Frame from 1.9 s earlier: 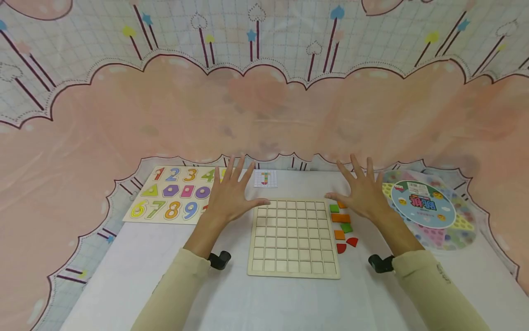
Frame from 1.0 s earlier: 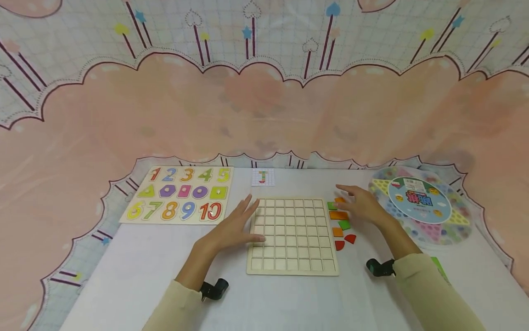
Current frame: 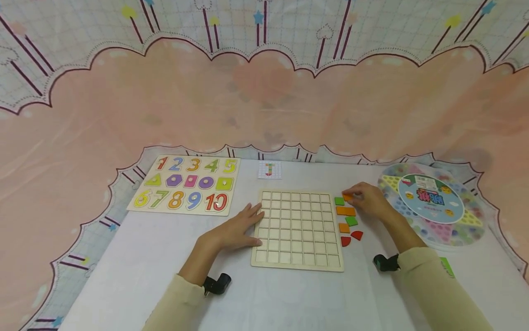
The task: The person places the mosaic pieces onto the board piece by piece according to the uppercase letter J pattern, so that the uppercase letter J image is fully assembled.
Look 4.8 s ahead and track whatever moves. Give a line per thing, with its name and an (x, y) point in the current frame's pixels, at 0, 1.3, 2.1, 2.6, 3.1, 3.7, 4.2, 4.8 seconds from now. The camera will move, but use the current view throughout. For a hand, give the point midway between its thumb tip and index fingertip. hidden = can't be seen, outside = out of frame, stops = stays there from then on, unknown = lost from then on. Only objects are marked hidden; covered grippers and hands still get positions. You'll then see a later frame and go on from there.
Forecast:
orange square tile: (348, 197) (347, 195) (309, 189) (288, 199) (285, 203) stops
right hand: (340, 198) (339, 196) (303, 190) (281, 201) (278, 205) (279, 205) (280, 204) (294, 184)

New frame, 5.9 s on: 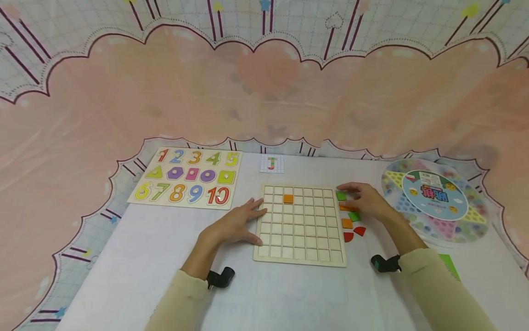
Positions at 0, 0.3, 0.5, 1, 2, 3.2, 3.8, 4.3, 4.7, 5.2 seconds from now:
green square tile: (341, 196) (341, 197) (341, 198) (342, 199) (327, 194) (298, 200) stops
right hand: (332, 196) (333, 200) (334, 201) (334, 201) (320, 194) (290, 202) (291, 202) (292, 202) (291, 201) (310, 183)

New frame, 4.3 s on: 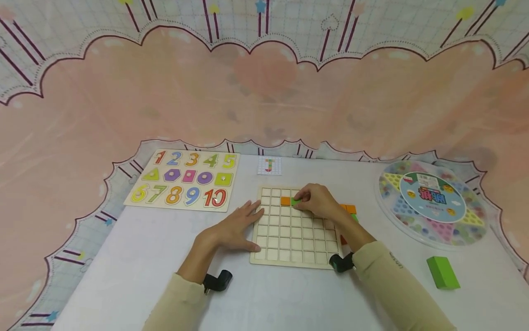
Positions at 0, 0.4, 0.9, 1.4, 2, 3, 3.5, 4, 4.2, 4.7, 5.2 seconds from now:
orange square tile: (351, 209) (351, 209) (351, 209) (351, 209) (351, 209) (352, 210) (346, 199) (322, 203) (316, 202) (308, 204) (306, 203)
right hand: (289, 204) (289, 203) (307, 185) (335, 190) (342, 209) (343, 210) (337, 198) (315, 202) (310, 202) (302, 205) (300, 204)

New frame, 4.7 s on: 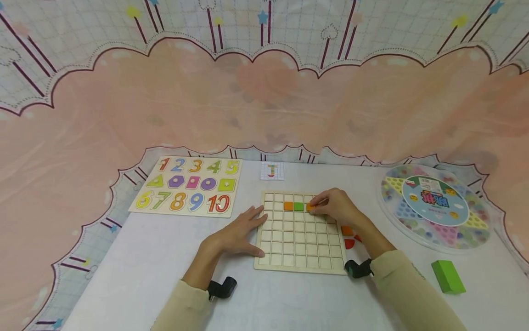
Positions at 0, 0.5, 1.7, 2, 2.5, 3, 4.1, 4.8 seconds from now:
right hand: (304, 209) (303, 208) (303, 209) (310, 201) (330, 197) (337, 208) (337, 215) (335, 210)

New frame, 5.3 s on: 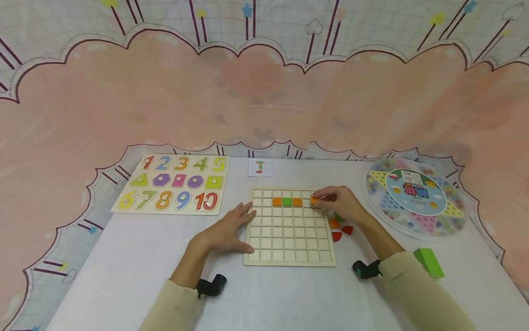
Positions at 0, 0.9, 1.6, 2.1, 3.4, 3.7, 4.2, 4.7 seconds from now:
orange square tile: (314, 201) (288, 210) stops
right hand: (307, 201) (281, 211) (281, 213) (280, 214) (312, 197) (325, 203) (329, 213) (330, 216)

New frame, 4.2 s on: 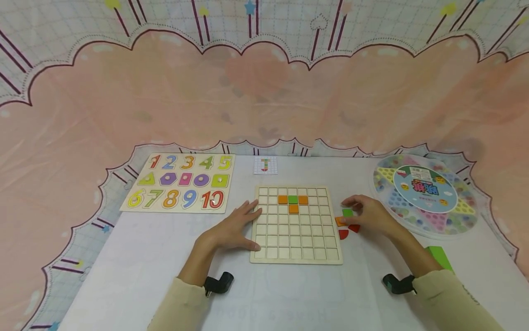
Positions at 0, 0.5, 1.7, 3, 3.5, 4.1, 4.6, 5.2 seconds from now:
green square tile: (347, 212) (347, 214) (344, 216) (293, 219) stops
right hand: (335, 211) (336, 214) (337, 217) (287, 221) (287, 221) (286, 221) (288, 219) (317, 205)

